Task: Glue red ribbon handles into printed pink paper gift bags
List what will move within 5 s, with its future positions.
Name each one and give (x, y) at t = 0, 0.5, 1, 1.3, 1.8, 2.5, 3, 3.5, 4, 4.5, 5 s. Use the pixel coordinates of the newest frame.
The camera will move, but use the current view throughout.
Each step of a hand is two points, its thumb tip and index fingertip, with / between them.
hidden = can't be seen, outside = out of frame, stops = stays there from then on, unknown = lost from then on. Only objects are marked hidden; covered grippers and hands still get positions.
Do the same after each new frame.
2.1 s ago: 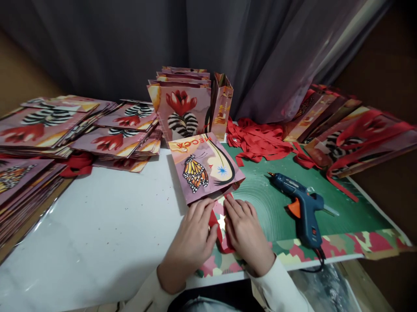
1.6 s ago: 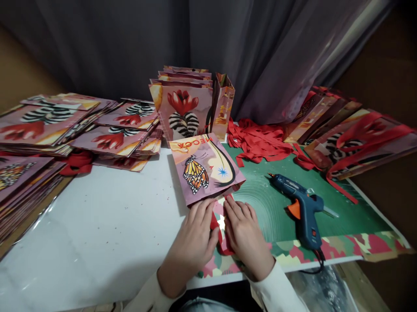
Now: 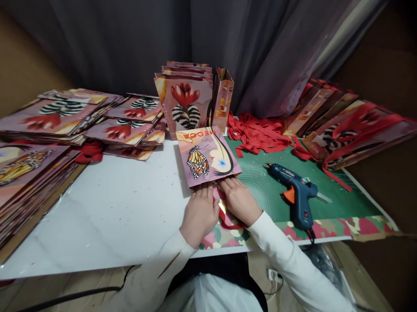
pink paper gift bag with butterfly print: (207, 157) (211, 157) (210, 158) (213, 151) (209, 152) (211, 148) (206, 148) (216, 155) (217, 158) (209, 159) (211, 158)
red ribbon handle: (229, 226) (228, 224) (227, 224) (221, 220) (221, 221) (197, 180) (188, 201) (199, 207) (210, 213) (225, 234) (223, 236)
left hand: (215, 200)/(212, 185) (208, 196)/(210, 187) (201, 195)/(209, 187) (196, 187)/(202, 184) (200, 181)/(204, 178) (159, 161)/(155, 149) (190, 186)/(195, 185) (155, 242)/(160, 222) (203, 213)/(204, 214) (211, 198)/(214, 184) (213, 193)/(215, 186)
right hand: (223, 193)/(217, 183) (232, 189)/(223, 178) (232, 187)/(225, 183) (231, 185)/(224, 176) (230, 179)/(224, 175) (227, 176)/(219, 168) (221, 181)/(214, 172) (228, 183)/(222, 178) (230, 183)/(228, 186) (229, 194)/(222, 186) (217, 188)/(214, 182)

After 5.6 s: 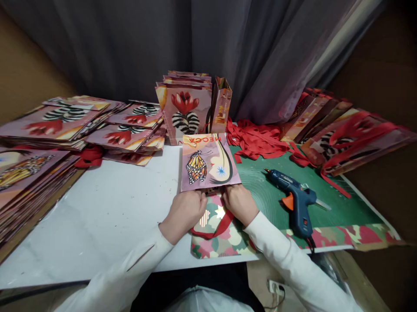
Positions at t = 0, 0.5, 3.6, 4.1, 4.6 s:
left hand: (203, 194)/(198, 204) (201, 193)/(208, 190) unknown

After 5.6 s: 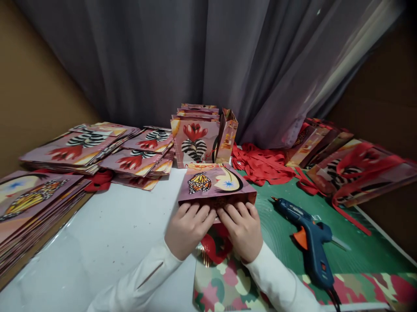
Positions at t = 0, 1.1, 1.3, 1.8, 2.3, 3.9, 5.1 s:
pink paper gift bag with butterfly print: (214, 185) (216, 185) (217, 186) (215, 186) (213, 191) (211, 190) (226, 195)
red ribbon handle: (217, 257) (217, 239) (217, 241) (214, 240) (211, 247) (213, 243) (215, 286)
left hand: (211, 215)/(214, 211) (195, 217)/(208, 211) (193, 218)/(206, 212) (201, 217)/(207, 214) (203, 221)/(211, 217) (194, 221)/(211, 214) unknown
right hand: (222, 216)/(217, 211) (242, 216)/(231, 207) (243, 215)/(232, 208) (227, 218)/(221, 213) (225, 218)/(220, 219) (226, 220)/(221, 214) (250, 234)/(247, 222)

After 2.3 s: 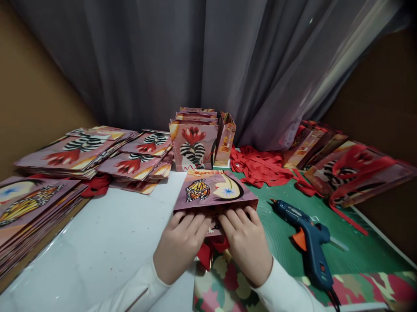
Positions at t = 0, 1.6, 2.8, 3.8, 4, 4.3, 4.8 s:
pink paper gift bag with butterfly print: (212, 194) (210, 193) (225, 198) (221, 196) (221, 196) (219, 193) (214, 193)
red ribbon handle: (211, 251) (213, 247) (216, 290) (219, 280) (220, 277) (220, 244) (215, 254)
left hand: (203, 225)/(210, 220) (194, 224)/(210, 217) unknown
right hand: (224, 221)/(219, 222) (226, 223)/(221, 217) (249, 237)/(246, 225) unknown

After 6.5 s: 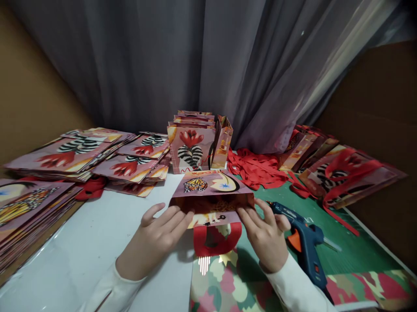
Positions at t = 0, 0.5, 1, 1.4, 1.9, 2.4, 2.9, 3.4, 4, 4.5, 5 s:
pink paper gift bag with butterfly print: (210, 191) (207, 191) (205, 197) (205, 199) (207, 199) (205, 198) (207, 199) (214, 202) (213, 201) (211, 199) (211, 197)
red ribbon handle: (217, 248) (211, 247) (208, 252) (208, 252) (209, 251) (209, 250) (210, 253) (212, 255) (216, 252) (216, 253) (215, 258)
left hand: (181, 221)/(193, 217) (194, 223)/(204, 217) (186, 228)/(200, 220) (189, 227)/(202, 216) (189, 230)/(204, 217) (188, 230)/(200, 220) (187, 233)/(202, 221) (199, 237)/(211, 233) (199, 235)/(212, 230) (192, 234)/(202, 229) (191, 234)/(204, 227)
right hand: (250, 217)/(238, 209) (233, 221)/(220, 212) (232, 229)/(217, 221) (232, 232)/(217, 220) (231, 230)/(217, 216) (228, 229)/(219, 217) (232, 234)/(221, 218) (235, 230)/(227, 215) (235, 236)/(223, 225) (241, 234)/(230, 227) (241, 229)/(229, 222)

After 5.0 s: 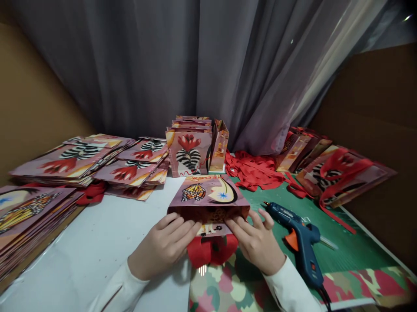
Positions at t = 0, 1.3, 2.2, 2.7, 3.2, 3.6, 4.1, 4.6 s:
pink paper gift bag with butterfly print: (208, 198) (198, 207) (197, 211) (201, 205) (199, 205) (205, 199) (207, 195) (208, 192)
red ribbon handle: (212, 256) (204, 268) (213, 277) (212, 274) (211, 270) (210, 262) (210, 260) (215, 259)
left hand: (188, 233)/(201, 227) (200, 247)/(207, 238) (203, 267)/(208, 259) (199, 244)/(207, 237) (197, 243)/(205, 237) (183, 233)/(196, 228) (182, 230)/(196, 226) (197, 237)/(206, 219)
right hand: (237, 228)/(226, 221) (218, 249)/(209, 238) (226, 259)/(214, 247) (223, 246)/(212, 232) (221, 246)/(212, 234) (234, 230)/(225, 223) (245, 225)/(230, 218) (231, 232)/(227, 215)

